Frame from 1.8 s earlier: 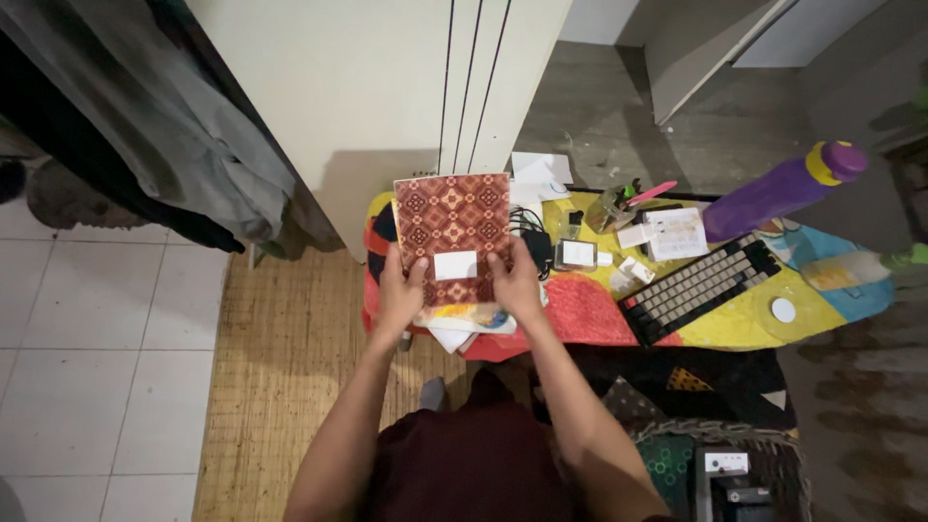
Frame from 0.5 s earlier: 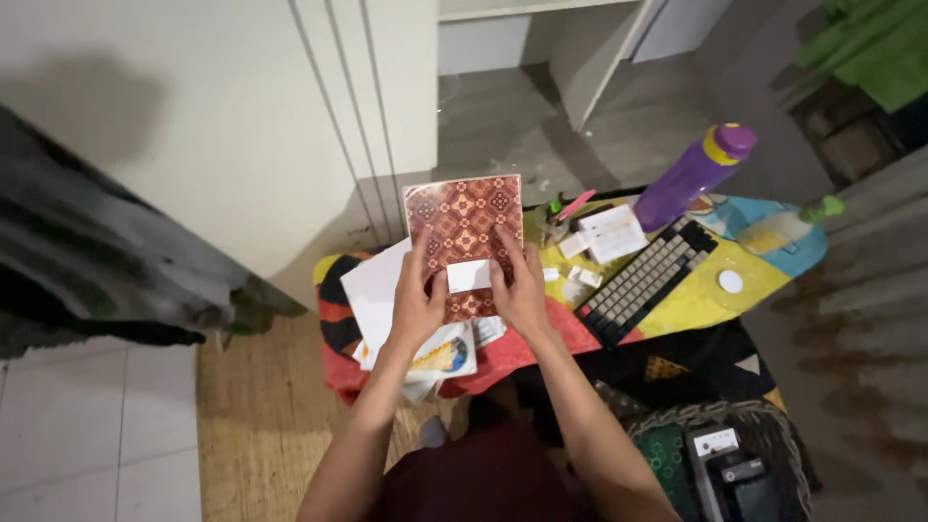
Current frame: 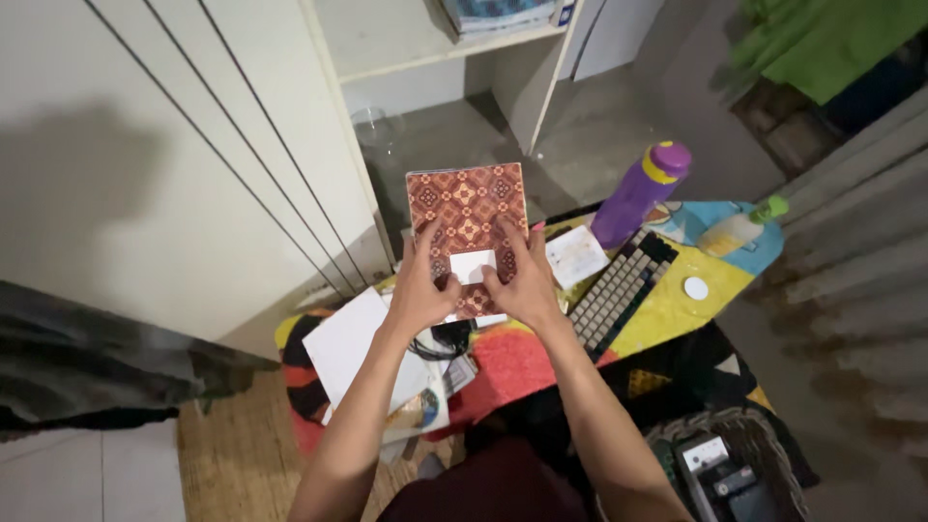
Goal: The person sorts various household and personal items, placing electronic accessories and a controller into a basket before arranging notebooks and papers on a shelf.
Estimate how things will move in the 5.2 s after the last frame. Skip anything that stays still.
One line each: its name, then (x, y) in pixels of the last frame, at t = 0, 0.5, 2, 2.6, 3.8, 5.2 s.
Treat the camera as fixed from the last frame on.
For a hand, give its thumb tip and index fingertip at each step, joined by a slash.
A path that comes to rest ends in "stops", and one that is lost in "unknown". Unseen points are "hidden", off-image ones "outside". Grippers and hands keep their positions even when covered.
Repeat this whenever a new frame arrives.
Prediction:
red-brown patterned notebook: (468, 236) (491, 116) (496, 3) outside outside outside
left hand: (450, 276)/(437, 215) (472, 174)/(458, 113) (483, 42)/(454, 7) outside outside (407, 203)/(408, 183)
right hand: (487, 269)/(503, 216) (503, 167)/(520, 110) (525, 33)/(532, 16) (515, 88)/(516, 38) (483, 58)/(503, 5) (457, 220)/(470, 181)

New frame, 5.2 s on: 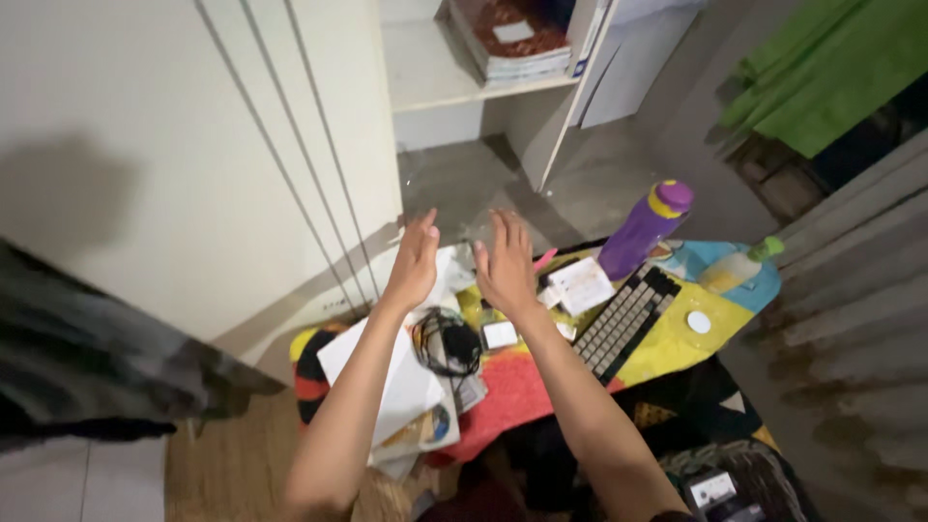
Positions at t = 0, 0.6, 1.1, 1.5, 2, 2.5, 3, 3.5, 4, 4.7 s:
stack of white papers and books: (386, 380) (386, 380) (382, 380) (393, 388) (394, 391) (384, 401) (377, 406) (364, 411) (357, 414) (352, 400)
left hand: (433, 229)/(433, 210) (349, 368)/(338, 360) (374, 399)/(348, 397) (377, 412)/(353, 371) (384, 404)/(352, 412) (373, 408)/(366, 408) (359, 417)/(358, 419) (341, 421)/(340, 418) (337, 430)/(320, 416) (336, 419)/(299, 408)
right hand: (479, 247)/(493, 212) (422, 370)/(425, 346) (428, 390)/(419, 372) (447, 377)/(444, 364) (430, 395)/(452, 386) (419, 407)/(443, 396) (429, 405)/(441, 404) (435, 415)/(442, 417) (396, 440)/(409, 423) (411, 420)/(425, 413)

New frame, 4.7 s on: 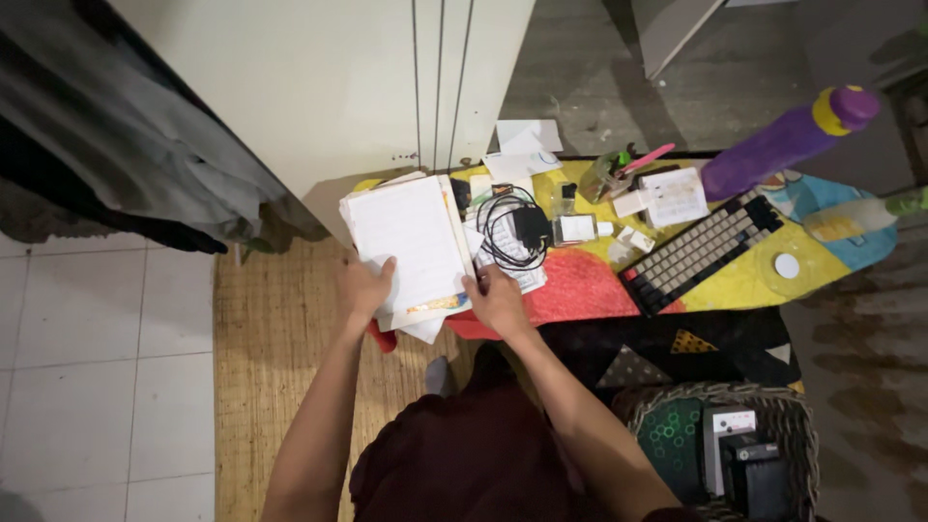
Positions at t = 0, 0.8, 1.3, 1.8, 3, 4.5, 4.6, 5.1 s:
black adapter with coiled cable: (519, 229) (548, 215) (551, 216) (541, 220) (562, 234) (761, 496) (760, 500) (720, 492)
left hand: (392, 261)/(358, 243) (507, 229)/(525, 194) (509, 230)/(526, 203) (494, 226)/(516, 207) (527, 226)/(523, 230) (700, 431)/(721, 427) (698, 438)/(721, 433) (690, 455)/(705, 442)
right hand: (465, 279)/(478, 277) (543, 251)/(548, 255) (542, 252)/(545, 255) (529, 254)/(537, 255) (568, 242)/(581, 221) (752, 506)/(774, 492) (751, 514)/(774, 500) (711, 505)/(731, 497)

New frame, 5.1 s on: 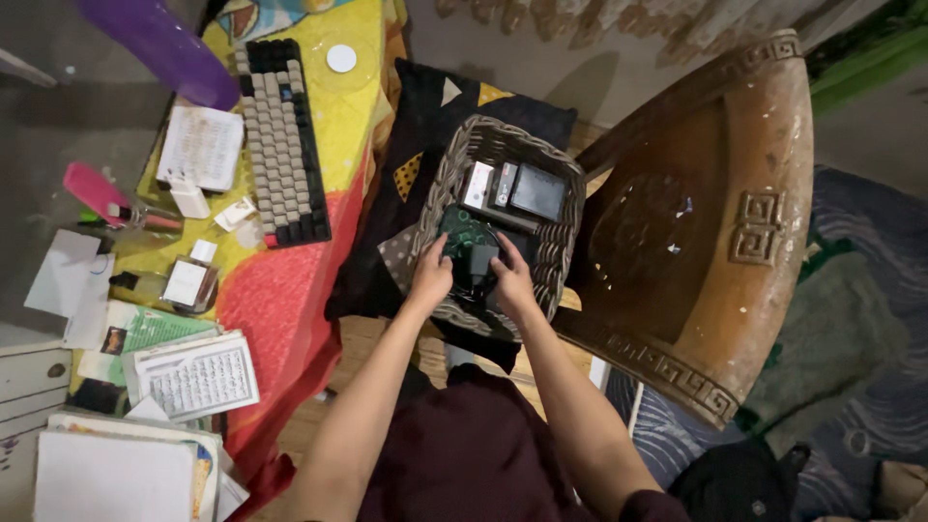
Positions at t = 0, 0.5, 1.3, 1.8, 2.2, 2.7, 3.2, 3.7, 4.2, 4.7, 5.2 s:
black adapter with coiled cable: (471, 261) (468, 271) (469, 279) stops
white plug charger with yellow mark: (235, 213) (235, 213) (235, 213) (235, 213) (235, 213) (235, 213) (235, 213) (227, 216) (238, 203) (256, 195) (259, 189)
left hand: (446, 257)/(444, 234) (453, 252)/(445, 246) (458, 301)/(442, 281) (419, 303)/(422, 291) (354, 329)/(355, 317) (256, 310)/(247, 300) (192, 263)/(184, 253) (187, 253)/(178, 241) (179, 247)/(172, 235) (156, 212)/(111, 170) (161, 205)/(142, 182)
right hand: (492, 261)/(497, 235) (479, 271)/(486, 245) (482, 285)/(490, 263) (480, 278)/(480, 262) (431, 291)/(427, 279) (326, 274)/(318, 266) (212, 225)/(208, 214) (194, 223)/(175, 205) (206, 206)/(200, 188) (229, 197)/(224, 186) (235, 194)/(234, 185)

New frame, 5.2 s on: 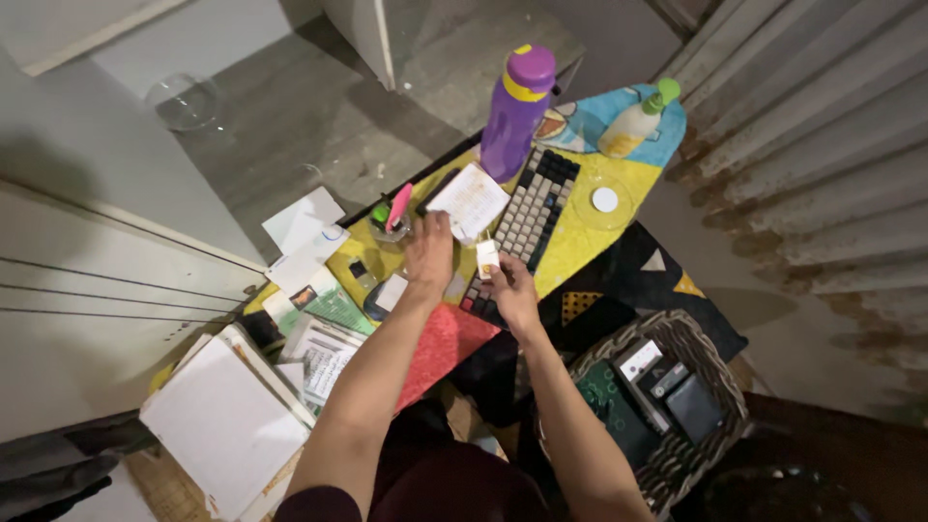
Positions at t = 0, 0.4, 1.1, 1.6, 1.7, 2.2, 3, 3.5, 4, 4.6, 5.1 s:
white plug charger with yellow mark: (487, 258) (493, 257) (564, 333) (633, 428) (636, 438) (621, 445) (628, 436) stops
white plug charger: hidden hidden (532, 322) (591, 397) (596, 405) (606, 418) (616, 424) stops
left hand: (439, 240)/(442, 217) (470, 244)/(466, 205) (543, 327)/(548, 318) (619, 416)/(624, 392) (625, 423)/(628, 401) (637, 428)/(636, 413) (648, 435)/(645, 427) (643, 445)/(645, 437) (643, 451)/(654, 428) (539, 431)/(538, 403) (444, 408)/(439, 384)
right hand: (494, 266)/(493, 256) (500, 266)/(495, 256) (587, 358)/(589, 330) (671, 459)/(675, 441) (675, 468)/(679, 450) (657, 464)/(661, 461) (660, 461)/(674, 456) (662, 483)/(677, 475) (665, 472)/(674, 461) (603, 440)/(607, 427) (504, 409)/(502, 395)

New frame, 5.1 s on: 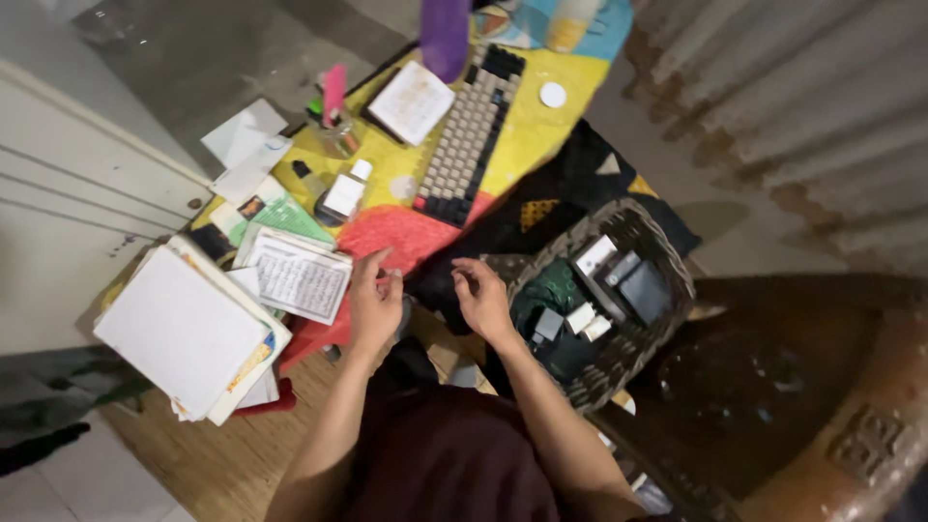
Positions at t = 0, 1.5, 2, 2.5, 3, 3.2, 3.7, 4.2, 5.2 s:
square perfume bottle with white label: (344, 196) (356, 197) (370, 208) (369, 205) (365, 201) stops
left hand: (397, 272)/(390, 249) (323, 219)/(314, 195) (322, 213)/(303, 184) (332, 221)/(309, 191) (302, 203)/(290, 186) (287, 184)/(273, 163) (286, 128)/(269, 101) (285, 119)/(280, 100) (278, 118)/(277, 99)
right hand: (459, 276)/(456, 263) (361, 196)/(366, 189) (372, 203)/(379, 201) (371, 207)/(376, 198) (362, 194)/(362, 182) (356, 169)/(357, 150) (322, 129)/(332, 79) (309, 129)/(315, 80) (307, 128)/(321, 84)

